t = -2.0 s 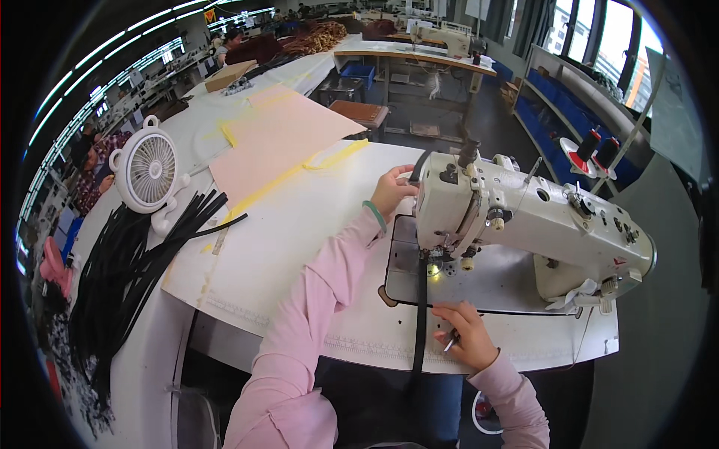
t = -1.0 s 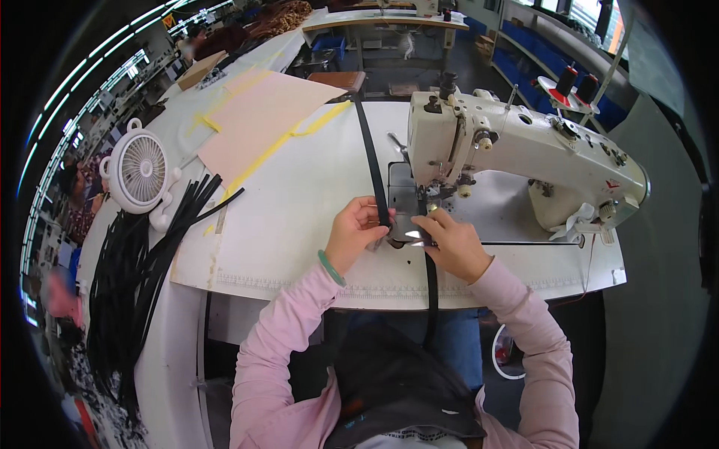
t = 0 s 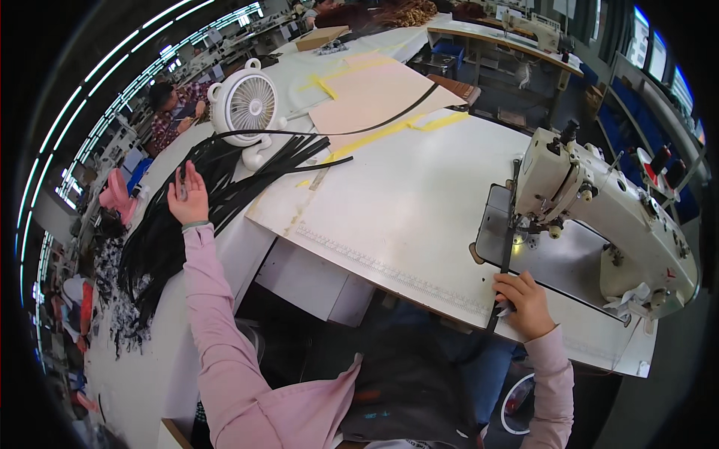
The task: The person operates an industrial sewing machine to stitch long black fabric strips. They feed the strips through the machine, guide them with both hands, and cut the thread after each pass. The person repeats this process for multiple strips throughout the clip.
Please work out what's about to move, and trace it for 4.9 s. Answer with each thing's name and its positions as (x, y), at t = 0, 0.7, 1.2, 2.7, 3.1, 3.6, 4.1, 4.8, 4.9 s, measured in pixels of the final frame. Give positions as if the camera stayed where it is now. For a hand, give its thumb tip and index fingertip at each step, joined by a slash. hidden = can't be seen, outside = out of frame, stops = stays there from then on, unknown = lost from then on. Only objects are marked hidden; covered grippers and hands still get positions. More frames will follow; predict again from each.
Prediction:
long black fabric strip: (497, 309) (488, 321) (489, 309) (505, 260) (510, 237) (512, 232) (512, 228) (520, 154) (521, 153)
small metal thread snips: (504, 309) (499, 310) (497, 311) (500, 311) (501, 312) (503, 312) (502, 312) (543, 317) (545, 317)
left hand: (173, 187)/(181, 171) (441, 265)/(454, 254) (494, 257)/(502, 247) (497, 265)/(507, 246) (499, 269)/(508, 246) (495, 270)/(507, 245) (496, 269)/(505, 245) (499, 245)/(503, 240) (500, 244)/(503, 239)
right hand: (501, 296)/(499, 288) (497, 302)/(498, 292) (497, 307)/(496, 297) (503, 307)/(496, 294) (504, 307)/(498, 294) (500, 307)/(498, 293) (501, 305)/(499, 292) (541, 304)/(543, 296) (543, 303)/(546, 297)

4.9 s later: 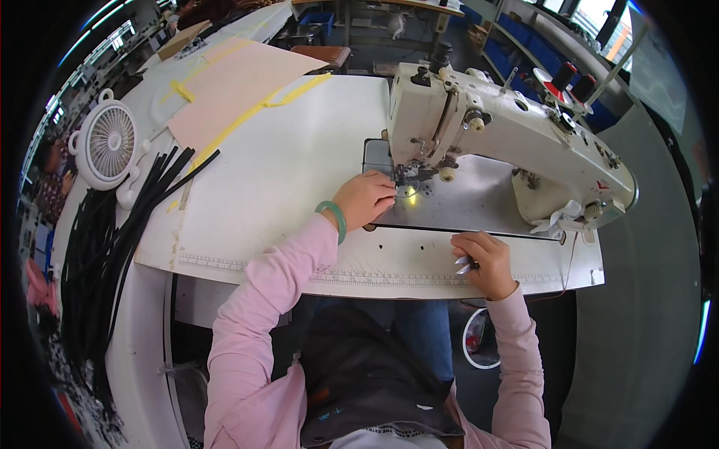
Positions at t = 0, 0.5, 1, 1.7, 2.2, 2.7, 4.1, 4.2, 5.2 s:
long black fabric strip: (390, 99) (388, 91) (390, 90) (339, 112) (337, 114) (340, 110) (335, 113) (335, 112) (355, 149)
small metal thread snips: (466, 265) (572, 237) hidden hidden hidden hidden hidden hidden (544, 248)
left hand: (390, 201)/(393, 194) (384, 171)/(389, 167) (391, 170)/(394, 165) (387, 183)/(384, 181) (386, 184)/(383, 183) (387, 184)/(383, 180) (385, 179)/(379, 175) (383, 179)/(378, 173) (401, 240)/(392, 239)
right hand: (459, 251)/(459, 244) (570, 211)/(567, 199) (639, 193)/(637, 196) (634, 194)/(627, 197) (634, 199)/(627, 200) (637, 195)/(631, 196) (630, 203)/(625, 201) (629, 203)/(624, 202) (535, 231)/(531, 232)

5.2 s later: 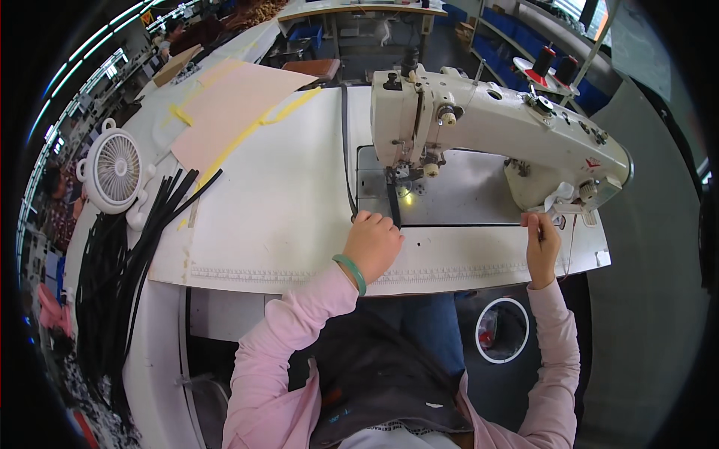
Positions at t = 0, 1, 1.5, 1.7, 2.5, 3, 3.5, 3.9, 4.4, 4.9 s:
long black fabric strip: (346, 157) (365, 292) (404, 287) (406, 289) (402, 254) (392, 234) (389, 229) (391, 225) (394, 210) (391, 198)
small metal thread snips: (540, 233) (414, 258) (412, 272) (413, 278) (414, 276) (401, 274) (398, 270) (400, 270) (411, 275) (412, 275)
left hand: (399, 239)/(390, 238) (402, 315)/(404, 305) (404, 351)/(400, 342) (399, 333)/(383, 326) (390, 225)/(392, 203) (378, 225)/(383, 202) (376, 226)/(378, 202) (377, 225)/(381, 203) (388, 227)/(388, 204) (390, 226)/(390, 203)
right hand: (530, 217)/(526, 218) (406, 254)/(400, 246) (405, 266)/(400, 259) (409, 270)/(403, 264) (411, 270)/(403, 263) (399, 272)/(396, 266) (396, 272)/(395, 264) (400, 271)/(397, 266) (407, 271)/(398, 262) (407, 266)/(399, 259)

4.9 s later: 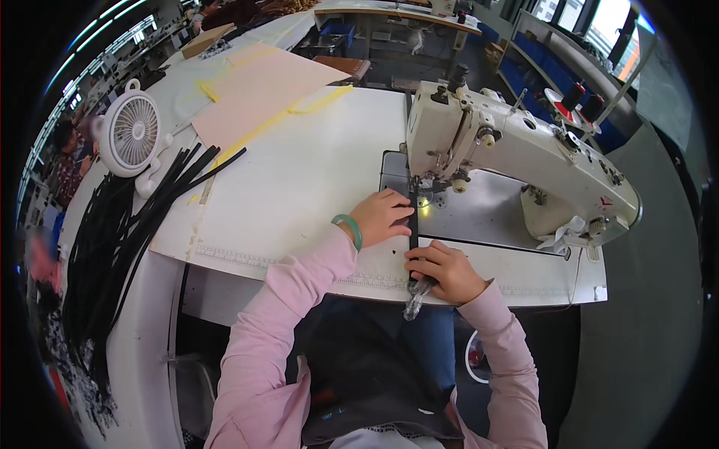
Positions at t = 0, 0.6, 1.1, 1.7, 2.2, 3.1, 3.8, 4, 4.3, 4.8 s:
long black fabric strip: (413, 208) (414, 204) (415, 199) (410, 191) (409, 192) (412, 190) (416, 190) (414, 189) stops
small metal thread snips: (424, 285) (430, 277) (431, 247) (625, 234) hidden hidden hidden hidden hidden hidden
left hand: (407, 234)/(411, 212) (406, 233)/(410, 215) (399, 222)/(410, 216) (409, 217)/(410, 206) (402, 214)/(409, 205) (405, 212)/(413, 204) (409, 210)/(414, 204) (408, 211)/(413, 204) (409, 210)/(414, 202) (403, 207)/(408, 203)
right hand: (420, 276)/(413, 268) (435, 275)/(415, 257) (437, 249)/(420, 229) (623, 215)/(627, 203) (636, 211)/(631, 215) (636, 225)/(629, 225) (636, 230)/(630, 231) (644, 218)/(639, 218) (636, 230)/(630, 229) (636, 216)/(629, 219)

